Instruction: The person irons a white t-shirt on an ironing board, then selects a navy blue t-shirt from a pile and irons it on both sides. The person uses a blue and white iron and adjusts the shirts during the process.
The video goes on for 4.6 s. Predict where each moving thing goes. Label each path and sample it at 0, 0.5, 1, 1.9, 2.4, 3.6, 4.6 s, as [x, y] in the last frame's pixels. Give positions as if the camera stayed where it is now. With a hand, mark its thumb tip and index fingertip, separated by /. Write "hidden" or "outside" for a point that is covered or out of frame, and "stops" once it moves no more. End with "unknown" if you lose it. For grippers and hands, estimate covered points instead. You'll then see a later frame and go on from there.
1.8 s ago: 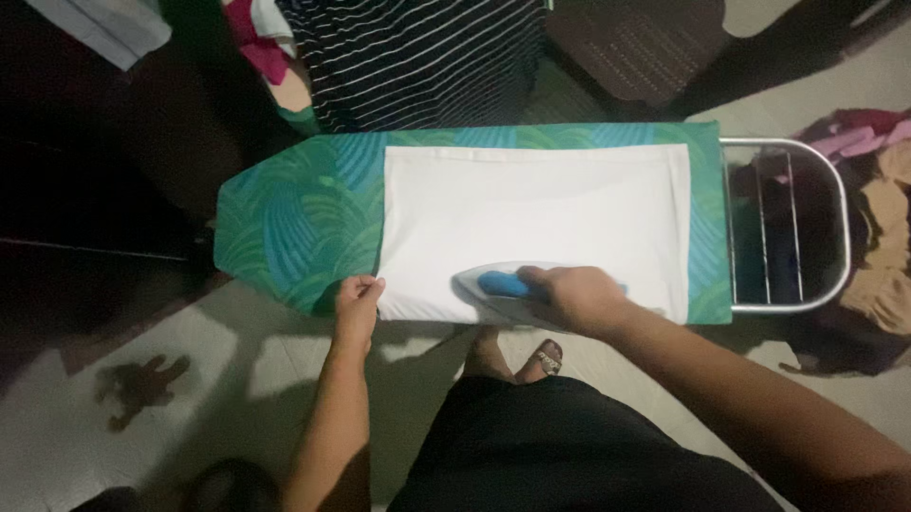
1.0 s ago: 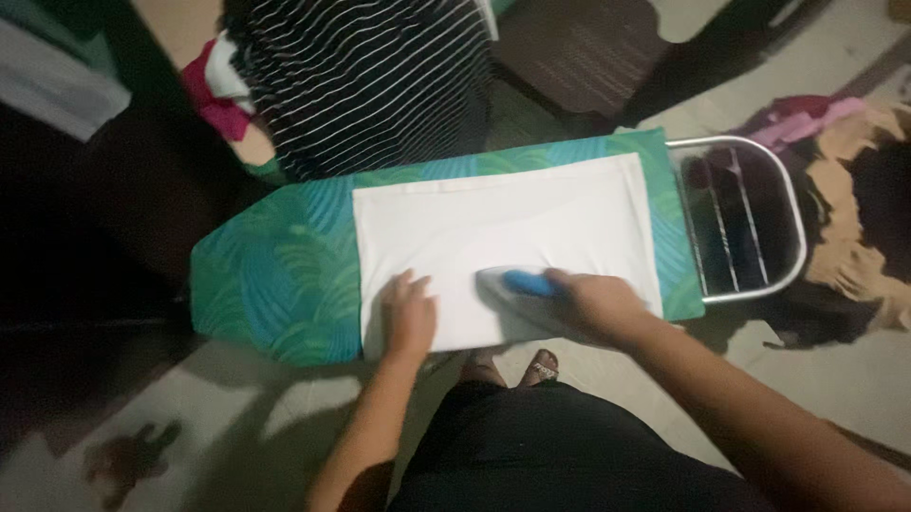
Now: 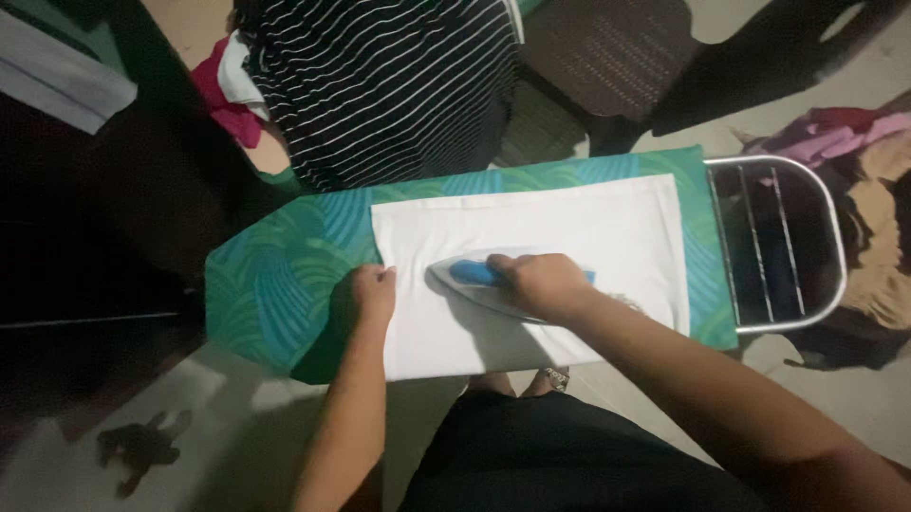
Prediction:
blue and white iron: [498, 282] [525, 262] [572, 259] [607, 247] [769, 261] [784, 252] [784, 252]
white printed t-shirt: [530, 273] [523, 284] [521, 280] [528, 277] [528, 277] [532, 277] [543, 246]
left hand: [390, 268]/[380, 271] [389, 253]/[377, 246] [383, 233]/[376, 215] [480, 262]/[461, 227] [487, 268]/[466, 222] [407, 287]/[391, 283] [411, 160]/[403, 154]
right hand: [506, 293]/[493, 261] [532, 272]/[526, 242] [583, 262]/[573, 232] [623, 247]/[618, 216] [774, 253]/[809, 233] [662, 306]/[689, 294] [709, 163]/[717, 158]

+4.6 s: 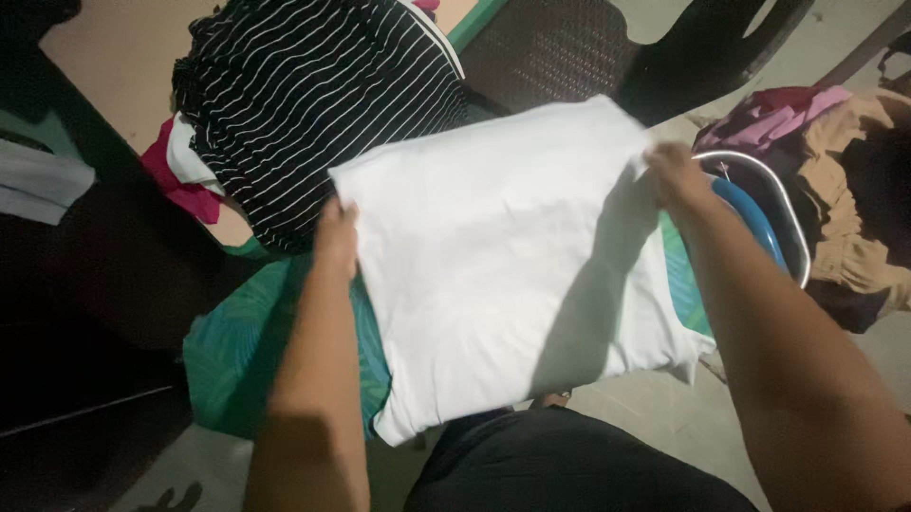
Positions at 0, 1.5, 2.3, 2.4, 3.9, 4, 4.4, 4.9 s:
blue and white iron: [747, 225] [747, 225] [716, 249] [714, 246] [427, 364] [458, 353] [491, 344] [380, 294]
white printed t-shirt: [505, 263] [514, 281] [507, 281] [507, 280] [512, 280] [510, 276] [504, 278] [505, 270]
left hand: [356, 203]/[350, 197] [364, 391]/[356, 388] [382, 345]/[369, 343] [383, 338]/[371, 334] [365, 354]/[369, 358] [363, 340]/[367, 346] [358, 299]/[358, 305] [355, 295]/[355, 291]
right hand: [650, 157]/[658, 150] [705, 353]/[705, 341] [737, 274]/[760, 246] [732, 261]/[752, 235] [430, 363]/[441, 356] [468, 357]/[480, 357] [503, 366]/[517, 347] [384, 302]/[398, 286]

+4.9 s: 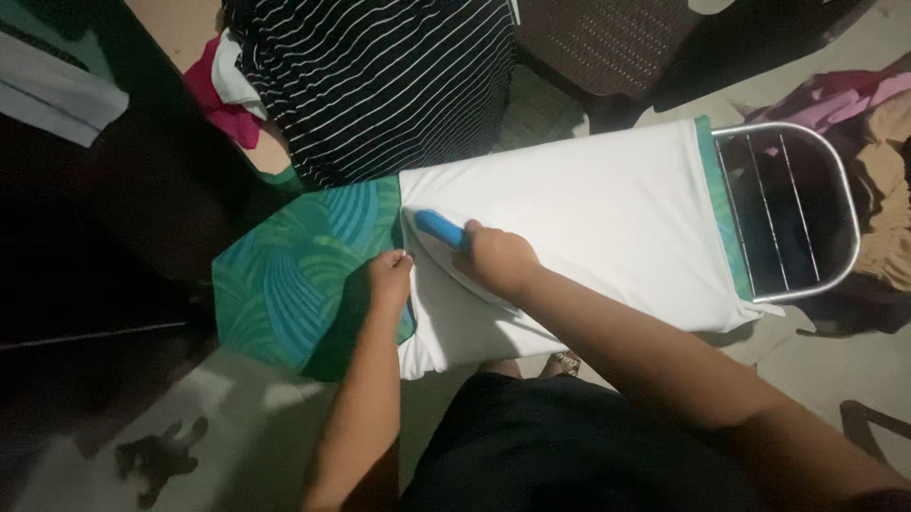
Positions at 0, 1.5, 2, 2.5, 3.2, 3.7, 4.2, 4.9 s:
blue and white iron: [455, 250] [701, 269] [728, 220] [687, 294] [736, 220] [768, 211] [782, 205] [787, 208]
left hand: [410, 254]/[408, 251] [571, 281]/[548, 211] [569, 281]/[546, 211] [568, 282]/[546, 212] [568, 291]/[555, 228] [570, 300]/[552, 249] [564, 306]/[550, 267] [483, 340]/[468, 340]
right hand: [463, 258]/[475, 243] [717, 262]/[738, 266] [754, 209]/[767, 218] [710, 296]/[730, 298] [766, 211]/[783, 216] [798, 200]/[817, 199] [801, 220]/[855, 183] [693, 309]/[686, 301]

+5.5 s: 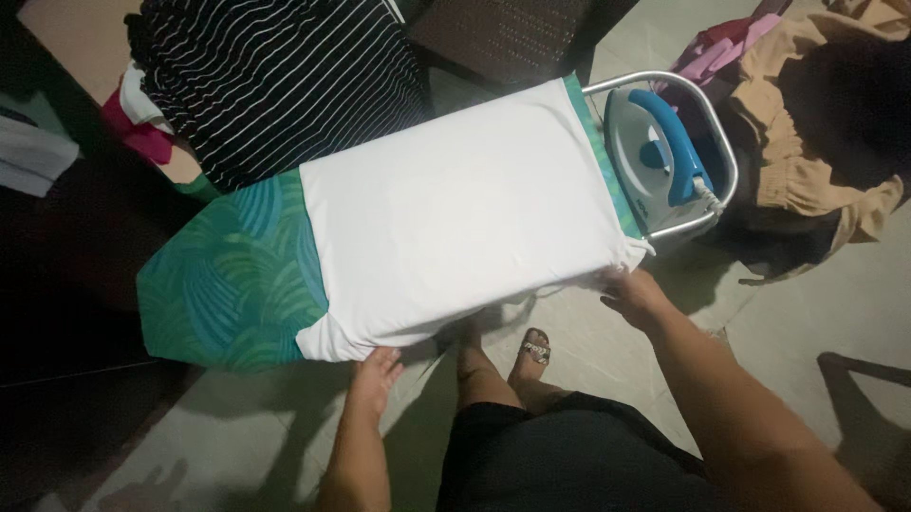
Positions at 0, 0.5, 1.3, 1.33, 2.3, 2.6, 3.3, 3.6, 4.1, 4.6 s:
white printed t-shirt: [467, 216] [473, 241] [363, 77] [349, 67] [196, 52] [247, 53] stops
tan garment: [783, 156] [783, 156] [783, 156] [783, 156] [783, 156] [783, 156] [783, 156] [783, 156] [783, 156] [737, 188]
left hand: [385, 348]/[387, 344] [401, 373]/[405, 362] outside/[18, 142] outside outside [160, 88]/[130, 76] [292, 100]/[265, 78] [479, 94]/[474, 65] [705, 158]/[713, 134] [719, 167]/[727, 152]
right hand: [608, 272]/[601, 267] [595, 341]/[596, 318] outside outside outside [269, 14]/outside [370, 70]/[380, 45] [552, 48]/[563, 25] [726, 200]/[728, 198] [708, 199]/[700, 185]

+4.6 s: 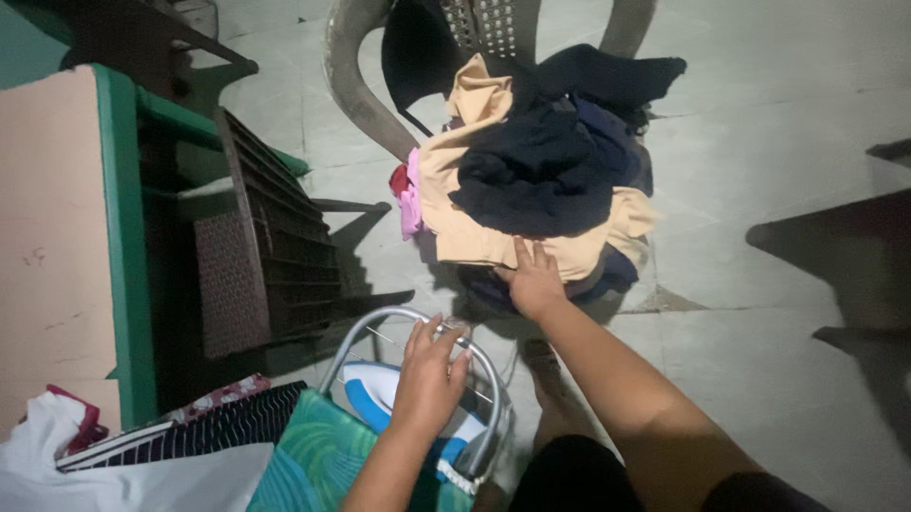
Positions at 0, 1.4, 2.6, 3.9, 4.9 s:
navy t-shirt with white lettering: hidden [482, 204] [444, 177] [483, 208] [475, 194]
tan garment: [520, 245] [566, 119] [552, 55] [554, 26] [554, 26]
pink and white cartoon shirt: hidden [448, 162] [480, 151] [513, 152] [529, 156]
dark grey garment: hidden [516, 253] [516, 253] [569, 260] [551, 265]
left hand: [466, 355]/[461, 328] [459, 234]/[437, 217] [522, 212]/[522, 208] [454, 211]/[437, 196] [433, 185]/[416, 190]
right hand: [511, 280]/[497, 270] [598, 183]/[588, 180] [524, 156]/[556, 112] [570, 186]/[579, 175] [552, 183]/[563, 166]

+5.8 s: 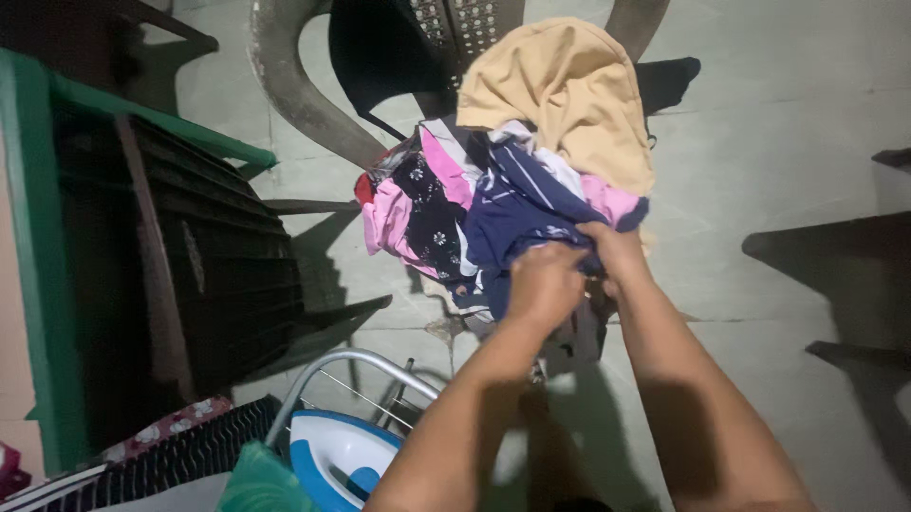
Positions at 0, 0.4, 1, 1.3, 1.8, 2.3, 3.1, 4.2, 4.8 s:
navy t-shirt with white lettering: [524, 228] [516, 229] [512, 251] [522, 234] [480, 131] [496, 214] [485, 218] outside outside
pink and white cartoon shirt: [595, 193] [586, 204] [583, 224] [623, 213] [688, 70] [564, 203] [564, 203] [564, 203] hidden
pink and grey garment: [447, 164] [447, 164] [425, 178] [435, 172] outside [461, 115] stops
dark grey garment: [581, 334] [556, 329] [548, 347] [563, 355] [540, 408] [556, 332] [556, 332] [556, 332] hidden
left hand: [567, 271]/[578, 257] [442, 208]/[428, 198] [430, 206]/[428, 214] [411, 153]/[417, 154] outside [467, 244]/[460, 224] [460, 274]/[454, 259] unknown
right hand: [580, 224]/[599, 202] [572, 232]/[595, 207] [570, 257]/[571, 238] [601, 252]/[593, 230] [638, 172]/[606, 168] [571, 232]/[588, 217] [558, 285]/[593, 249] unknown

